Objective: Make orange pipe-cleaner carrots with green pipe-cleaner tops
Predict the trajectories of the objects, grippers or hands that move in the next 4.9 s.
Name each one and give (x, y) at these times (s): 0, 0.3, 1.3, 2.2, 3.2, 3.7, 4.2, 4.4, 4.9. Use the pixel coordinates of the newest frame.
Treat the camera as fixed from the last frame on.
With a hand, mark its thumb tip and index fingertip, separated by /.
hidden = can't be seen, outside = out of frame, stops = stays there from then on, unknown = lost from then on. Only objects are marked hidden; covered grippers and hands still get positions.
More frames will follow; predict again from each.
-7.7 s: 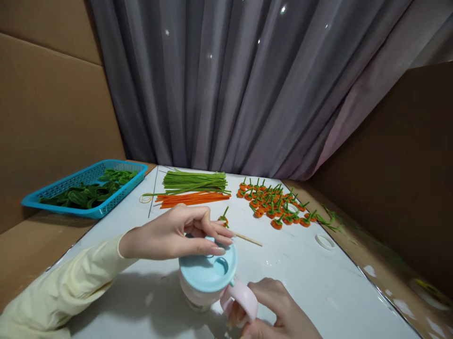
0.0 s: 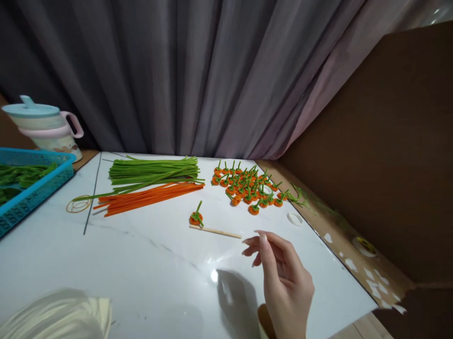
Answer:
orange pipe-cleaner carrot with green top: (196, 218) (196, 218) (203, 212) (203, 211) (203, 211) (204, 213) (204, 213) (203, 213) (205, 220)
right hand: (263, 241)/(258, 233) (239, 239)/(234, 233) (218, 214)/(209, 211) (218, 215)/(209, 209) (218, 215)/(209, 210) (219, 210)/(211, 206) (219, 212)/(213, 203) (217, 213)/(211, 204) (219, 218)/(210, 214)

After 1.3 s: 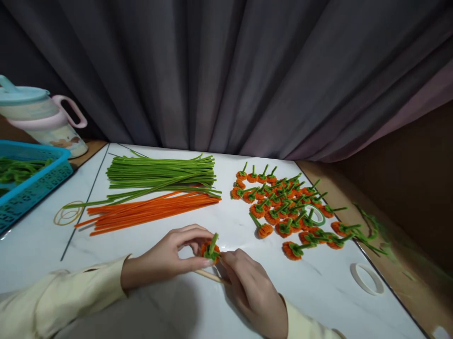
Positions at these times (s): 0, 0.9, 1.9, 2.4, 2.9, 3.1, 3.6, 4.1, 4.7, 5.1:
orange pipe-cleaner carrot with green top: (210, 250) (210, 250) (210, 250) (211, 257) (211, 257) (209, 257) (210, 269) stops
left hand: (208, 262)/(216, 245) (211, 262)/(215, 252) (212, 261)/(215, 251) (206, 267)/(213, 255) (207, 268)/(214, 256) (209, 270)/(213, 258) (210, 280)/(212, 269) (208, 277)/(209, 267) (207, 275)/(208, 266) (209, 274)/(210, 263)
right hand: (231, 270)/(217, 264) (230, 276)/(216, 266) (231, 276)/(216, 267) (233, 271)/(220, 264) (232, 272)/(224, 260) (229, 274)/(220, 260) (232, 284)/(216, 284) (226, 278)/(217, 284) (221, 287)/(212, 289) (226, 279)/(216, 283)

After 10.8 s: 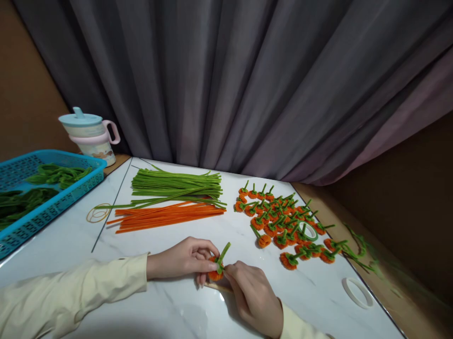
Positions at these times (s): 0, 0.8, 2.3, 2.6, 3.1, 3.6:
orange pipe-cleaner carrot with green top: (215, 269) (215, 269) (219, 264) (219, 261) (218, 248) (216, 244)
thin wooden stick: (221, 288) (221, 288) (221, 288) (222, 288) (237, 338) hidden
left hand: (221, 267)/(219, 263) (220, 267)/(218, 263) (219, 262)/(220, 258) (219, 258)/(220, 256) (218, 248)/(216, 244) (215, 241)/(213, 238)
right hand: (234, 279)/(223, 280) (234, 279)/(223, 280) (240, 273)/(225, 271) (239, 270)/(225, 262) (241, 289)/(229, 278) (231, 298)/(225, 302)

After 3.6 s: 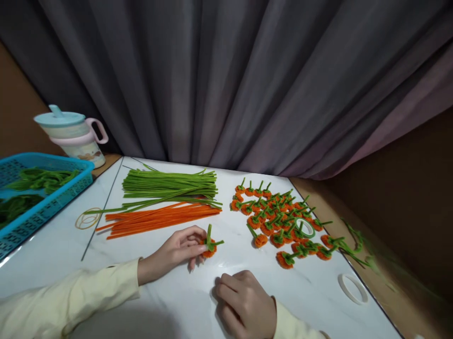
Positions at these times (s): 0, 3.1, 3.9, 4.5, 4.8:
thin wooden stick: hidden hidden (241, 254) (235, 251) (233, 250)
left hand: (207, 245)/(207, 241) (215, 251)/(218, 242) (217, 252)/(219, 243) (218, 255)/(223, 253) (218, 254)/(222, 254)
right hand: (224, 303)/(218, 306) (253, 310)/(234, 273) (219, 237)/(224, 247) (219, 246)/(224, 256) (221, 247)/(224, 257)

